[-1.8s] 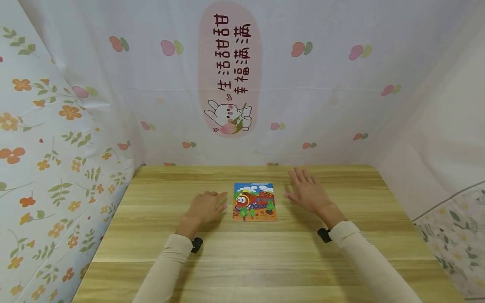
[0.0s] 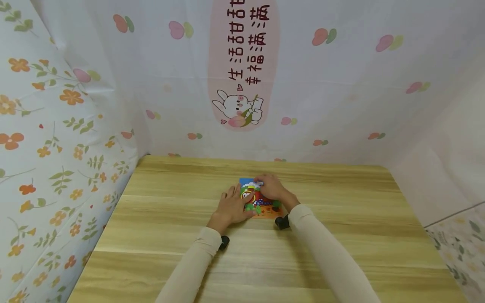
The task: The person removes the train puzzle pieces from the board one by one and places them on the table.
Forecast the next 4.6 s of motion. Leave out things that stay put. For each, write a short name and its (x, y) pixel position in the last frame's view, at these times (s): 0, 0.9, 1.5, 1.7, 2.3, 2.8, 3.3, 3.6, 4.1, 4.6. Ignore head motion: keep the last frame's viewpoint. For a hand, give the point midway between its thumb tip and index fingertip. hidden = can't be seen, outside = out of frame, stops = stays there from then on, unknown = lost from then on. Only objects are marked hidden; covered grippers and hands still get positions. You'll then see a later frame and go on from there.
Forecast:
puzzle piece with sky and train chimney: (246, 183) (246, 183) (247, 184) (247, 183) (247, 183) (247, 181) (269, 178) (282, 180) (288, 185) (288, 185)
right hand: (260, 185) (258, 184) (255, 182) (256, 183) (254, 181) (254, 178) (276, 175) (289, 175) (295, 181) (294, 181)

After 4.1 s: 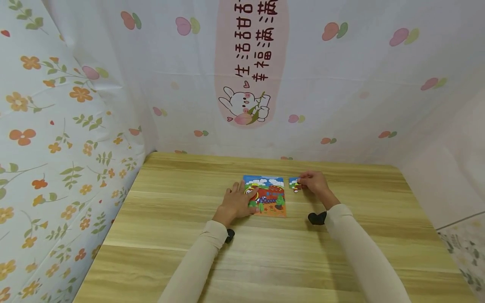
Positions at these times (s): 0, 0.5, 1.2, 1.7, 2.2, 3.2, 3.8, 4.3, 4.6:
right hand: (301, 180) (301, 180) (301, 180) (296, 177) (278, 180) (268, 181) stops

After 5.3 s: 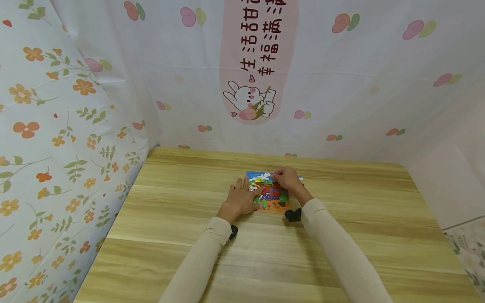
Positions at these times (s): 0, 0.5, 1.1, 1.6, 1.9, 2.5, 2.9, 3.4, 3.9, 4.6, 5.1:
puzzle piece with cloud and green hills: (268, 178) (280, 175) (298, 177) (313, 180) stops
right hand: (275, 178) (288, 176) (307, 177) (323, 180) (323, 182) (324, 182) (323, 182) (323, 182) (324, 182) (304, 178) (287, 178)

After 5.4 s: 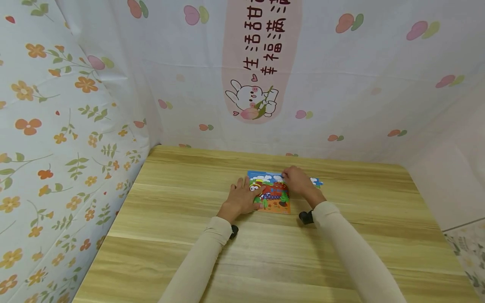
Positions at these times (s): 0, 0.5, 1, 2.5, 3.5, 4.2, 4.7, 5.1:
puzzle piece with cloud and red carriage: (280, 180) (279, 180) (278, 179) (315, 177) (333, 184) (329, 184) stops
right hand: (285, 177) (284, 178) (283, 175) (322, 172) (341, 180) (337, 182) (337, 180) (331, 177)

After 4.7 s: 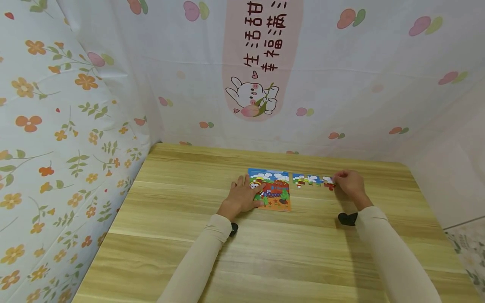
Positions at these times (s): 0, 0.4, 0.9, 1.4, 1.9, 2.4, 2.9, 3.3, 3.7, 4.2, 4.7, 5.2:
puzzle piece with train face: (255, 186) (255, 186) (255, 186) (255, 186) (255, 186) (255, 186) (256, 186) (256, 186) (256, 186) (256, 186) (258, 184) (272, 183)
right hand: (338, 178) (332, 175) (321, 174) (302, 175) (280, 179) (263, 186) (263, 185) (263, 184) (264, 185) (263, 185) (266, 182) (282, 181)

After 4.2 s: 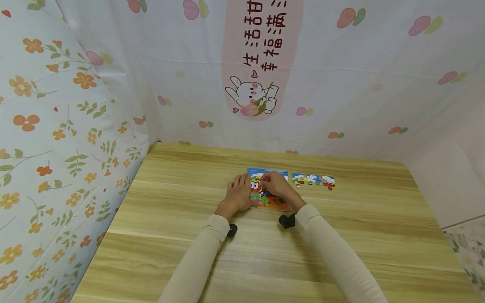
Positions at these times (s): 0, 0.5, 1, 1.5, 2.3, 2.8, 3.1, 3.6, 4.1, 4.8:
puzzle piece with train face: (255, 185) (258, 183) (272, 183) (285, 184) (298, 192) stops
right hand: (262, 184) (266, 181) (281, 181) (296, 184) (310, 192) (311, 193) (311, 192) (312, 191) (304, 188) (286, 185)

